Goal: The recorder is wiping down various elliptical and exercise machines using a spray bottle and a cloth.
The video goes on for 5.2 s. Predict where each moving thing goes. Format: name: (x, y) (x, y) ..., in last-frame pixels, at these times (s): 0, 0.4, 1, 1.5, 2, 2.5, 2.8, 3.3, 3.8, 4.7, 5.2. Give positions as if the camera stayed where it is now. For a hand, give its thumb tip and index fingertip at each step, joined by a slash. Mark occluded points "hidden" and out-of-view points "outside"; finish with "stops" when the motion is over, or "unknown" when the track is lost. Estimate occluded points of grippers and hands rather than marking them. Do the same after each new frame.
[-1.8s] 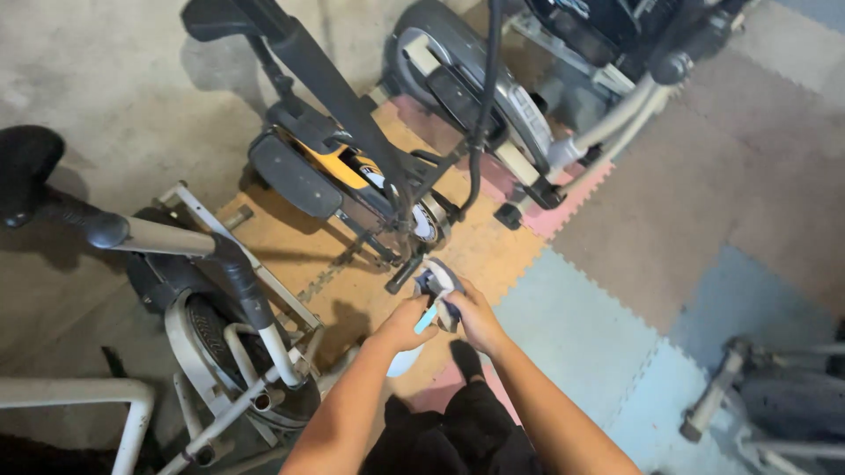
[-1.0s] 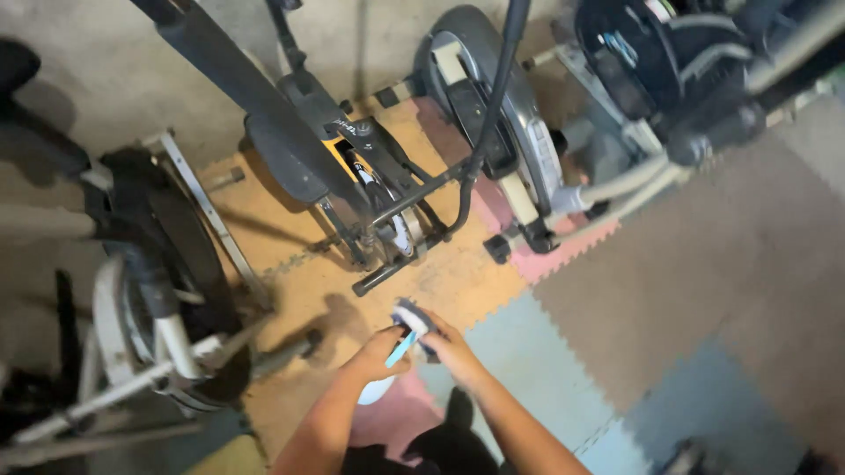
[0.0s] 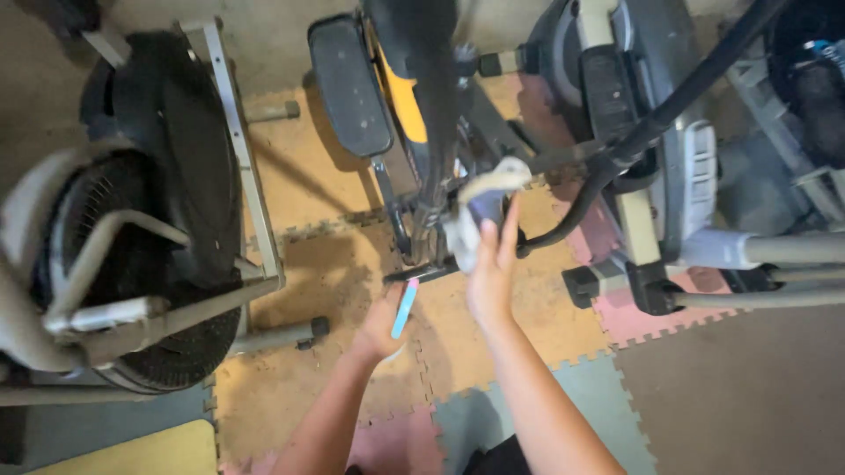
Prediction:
white spray bottle with blue trigger head: (399, 327) (393, 304) (396, 309) (390, 297) (378, 292) (407, 291) (424, 288) (447, 278) (446, 279) (441, 280) (443, 285)
blue and white cloth: (482, 208) (445, 212) (430, 259) (438, 213) (416, 223) (450, 233) (477, 242) (486, 187) (486, 215) (502, 244) (499, 183)
black elliptical handlebar: (429, 73) (429, 73) (429, 73) (429, 73) (429, 73) (467, 139) (469, 141) (441, 147) (438, 150) (435, 138) (438, 144)
left hand: (408, 319)/(408, 288) (401, 296)/(403, 270) (406, 299)/(402, 278) (398, 286)/(399, 265) (386, 281)/(385, 262) (419, 286)/(422, 260) (438, 283)/(445, 263) (455, 271)/(459, 254) (452, 274)/(457, 258) stops
right hand: (490, 224)/(506, 196) (430, 233)/(456, 213) (424, 272)/(428, 266) (422, 243)/(417, 216) (408, 263)/(407, 240) (442, 276)/(428, 266) (480, 263)/(468, 244) (491, 219)/(485, 188) (489, 244)/(493, 216) (486, 251)/(509, 246) (486, 198)/(518, 185)

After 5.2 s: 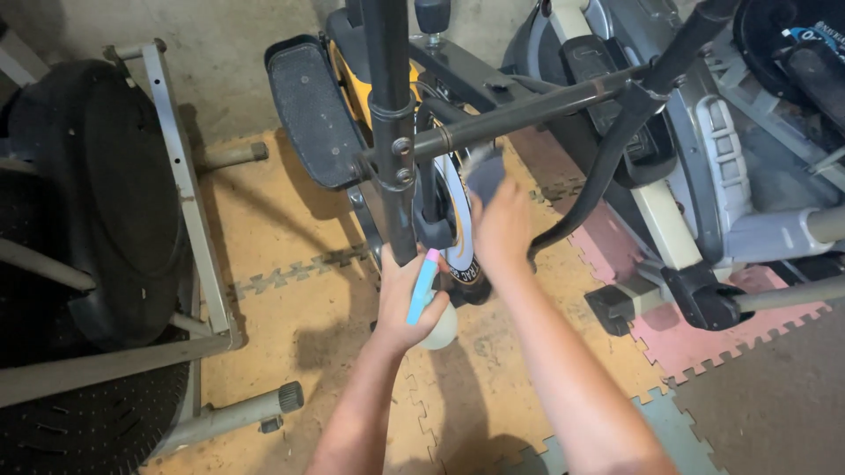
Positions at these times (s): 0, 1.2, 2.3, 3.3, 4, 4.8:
white spray bottle with blue trigger head: (429, 307) (431, 310) (438, 313) (445, 323) (446, 322) (445, 331)
blue and white cloth: (485, 175) (491, 285) hidden (502, 232) (500, 239) (497, 247)
black elliptical handlebar: (391, 99) (377, 79) (383, 93) (376, 70) (372, 72) (366, 66)
left hand: (440, 297)/(442, 272) (442, 295)/(441, 270) (446, 308)/(447, 278) (449, 313)/(451, 283) (451, 317)/(450, 285) (446, 320)/(448, 288)
right hand: (472, 197)/(508, 175) (473, 285)/(505, 274) (448, 126)/(464, 106) (482, 238)/(521, 217) (444, 135)/(467, 117) (470, 250)/(503, 237)

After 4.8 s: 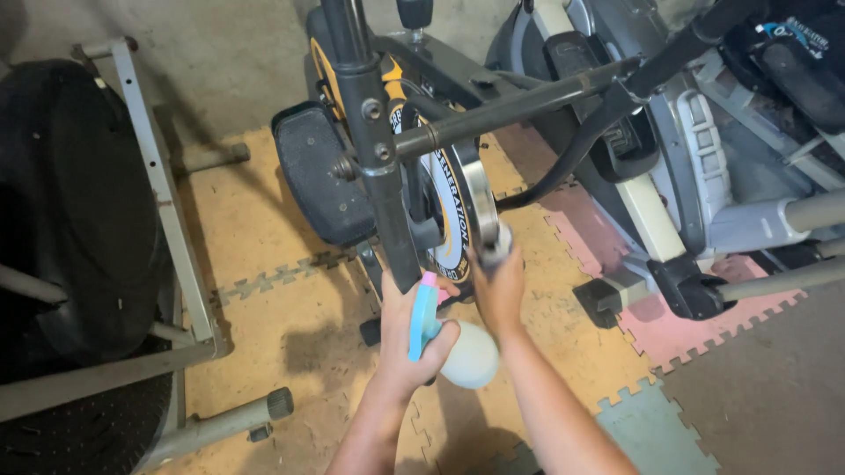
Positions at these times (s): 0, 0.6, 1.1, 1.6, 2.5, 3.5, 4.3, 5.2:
white spray bottle with blue trigger head: (449, 338) (450, 338) (447, 342) (463, 369) outside hidden (482, 91) (451, 169)
blue and white cloth: (495, 248) (483, 229) (474, 214) (492, 282) (549, 404) (572, 372) outside (431, 99)
black elliptical handlebar: (357, 66) (350, 77) (329, 71) (301, 13) hidden hidden hidden hidden
left hand: (449, 326)/(450, 293) (451, 328)/(450, 296) (445, 332)/(444, 297) (461, 355)/(456, 316) outside unknown
right hand: (468, 252)/(500, 238) (426, 123)/(448, 102) (458, 238)/(497, 207) (474, 290)/(508, 275) (590, 463)/(547, 426) unknown

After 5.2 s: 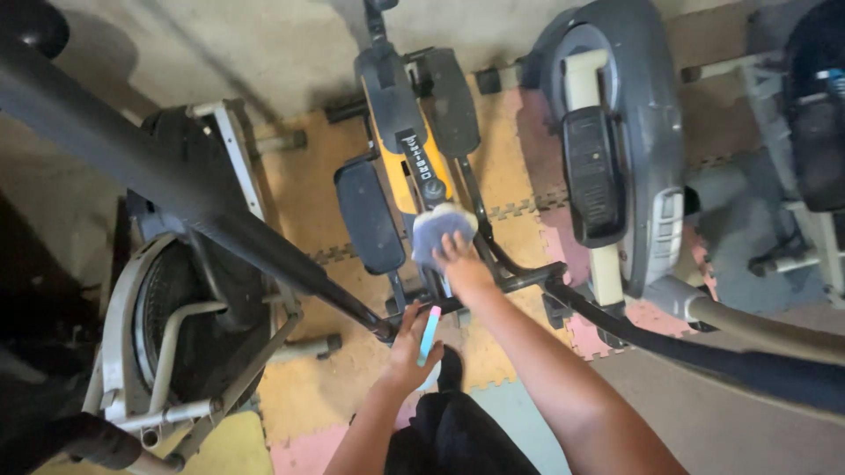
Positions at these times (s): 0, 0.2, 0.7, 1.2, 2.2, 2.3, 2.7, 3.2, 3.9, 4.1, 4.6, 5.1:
white spray bottle with blue trigger head: (428, 348) (427, 345) (426, 344) (428, 346) (398, 393) (386, 415) outside outside outside outside outside outside
blue and white cloth: (441, 232) (446, 262) (503, 264) (471, 238) (453, 343) (436, 367) (393, 446) outside outside outside outside outside
left hand: (438, 345)/(434, 311) (441, 339)/(434, 303) (443, 333)/(440, 304) (439, 335)/(426, 308) (411, 396)/(413, 361) (406, 420)/(404, 388) outside/(367, 473) outside outside outside outside outside/(33, 427)
right hand: (457, 273)/(436, 251) (457, 306)/(444, 284) (509, 292)/(504, 267) (477, 256)/(473, 228) (473, 349)/(458, 339) (454, 378)/(438, 362) (418, 462)/(397, 449) outside outside outside outside outside

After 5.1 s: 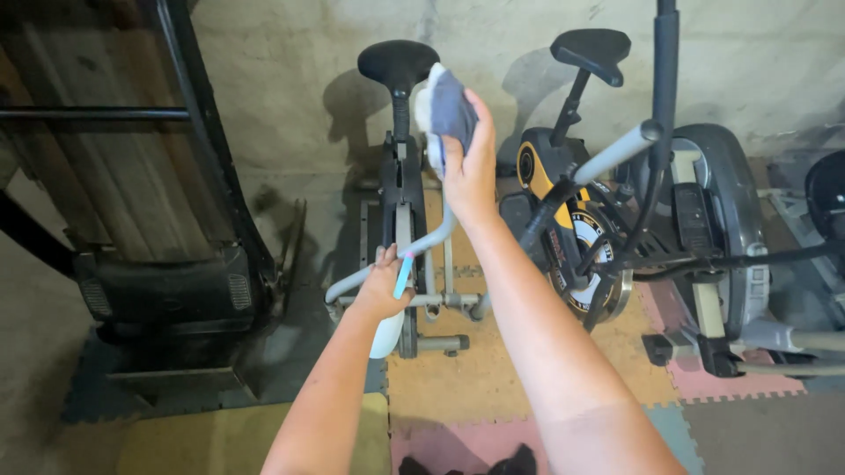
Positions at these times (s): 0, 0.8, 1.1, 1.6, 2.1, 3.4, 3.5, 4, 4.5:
white spray bottle with blue trigger head: (392, 307) (400, 298) (398, 297) (376, 292) (348, 284) (292, 317) (300, 316) (305, 319) (255, 339)
blue and white cloth: (446, 115) (444, 99) (435, 101) (395, 219) (421, 142) (337, 332) (366, 315) (364, 186) (237, 240)
light grey elliptical handlebar: (446, 230) (435, 210) (429, 204) (411, 196) (408, 180) (372, 172) (374, 171) (360, 172) (202, 221)
left hand: (410, 294)/(407, 260) (412, 288)/(397, 260) (405, 287)/(391, 264) (391, 280)/(383, 251) (359, 267)/(356, 250) (305, 306)/(304, 285) (312, 304)/(313, 286) (317, 311)/(318, 286) (264, 326)/(260, 299)
right hand: (449, 134)/(471, 93) (446, 125)/(468, 88) (437, 128)/(456, 95) (397, 228)/(394, 228) (415, 184)/(428, 139) (352, 339)/(339, 315) (377, 316)/(376, 304) (362, 182)/(375, 172) (245, 266)/(251, 237)

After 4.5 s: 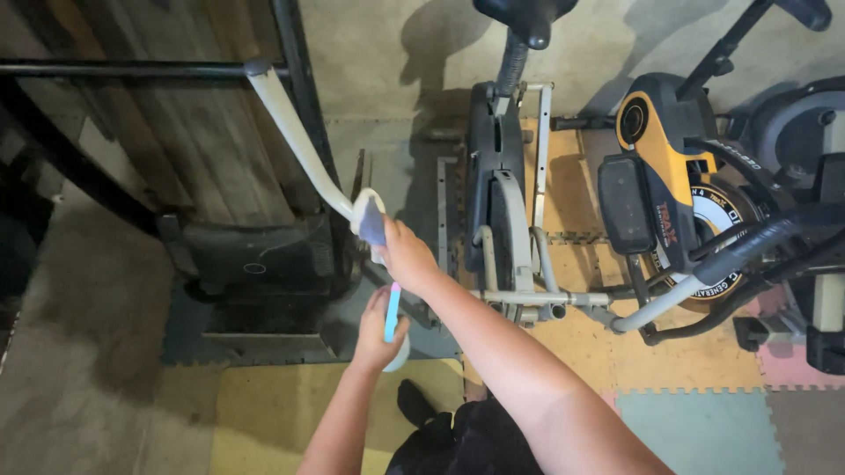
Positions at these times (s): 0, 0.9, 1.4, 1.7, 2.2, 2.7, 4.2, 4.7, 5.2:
white spray bottle with blue trigger head: (393, 331) (468, 311) (470, 312) (471, 309) (476, 306) (437, 303) (438, 308) (396, 276) (398, 279)
blue and white cloth: (370, 222) (541, 273) (509, 247) (504, 271) (475, 255) (484, 285) (507, 283) (461, 283) (454, 288)
light grey elliptical handlebar: (333, 198) (329, 178) (307, 193) (300, 185) (304, 191) (326, 188) (320, 190) (310, 180) (316, 178)
left hand: (402, 318)/(395, 288) (480, 301)/(480, 282) (480, 294)/(468, 291) (482, 295)/(470, 298) (485, 297)/(473, 291) (451, 315)/(455, 291) (453, 304)/(450, 289) (404, 282)/(417, 262) (409, 283)/(422, 270)
right hand: (379, 251)/(384, 218) (545, 279)/(540, 270) (515, 274)/(506, 250) (503, 285)/(498, 281) (481, 280)/(471, 259) (494, 319)/(482, 294) (478, 301)/(499, 283) (442, 303)/(447, 279) (438, 306)/(447, 288)

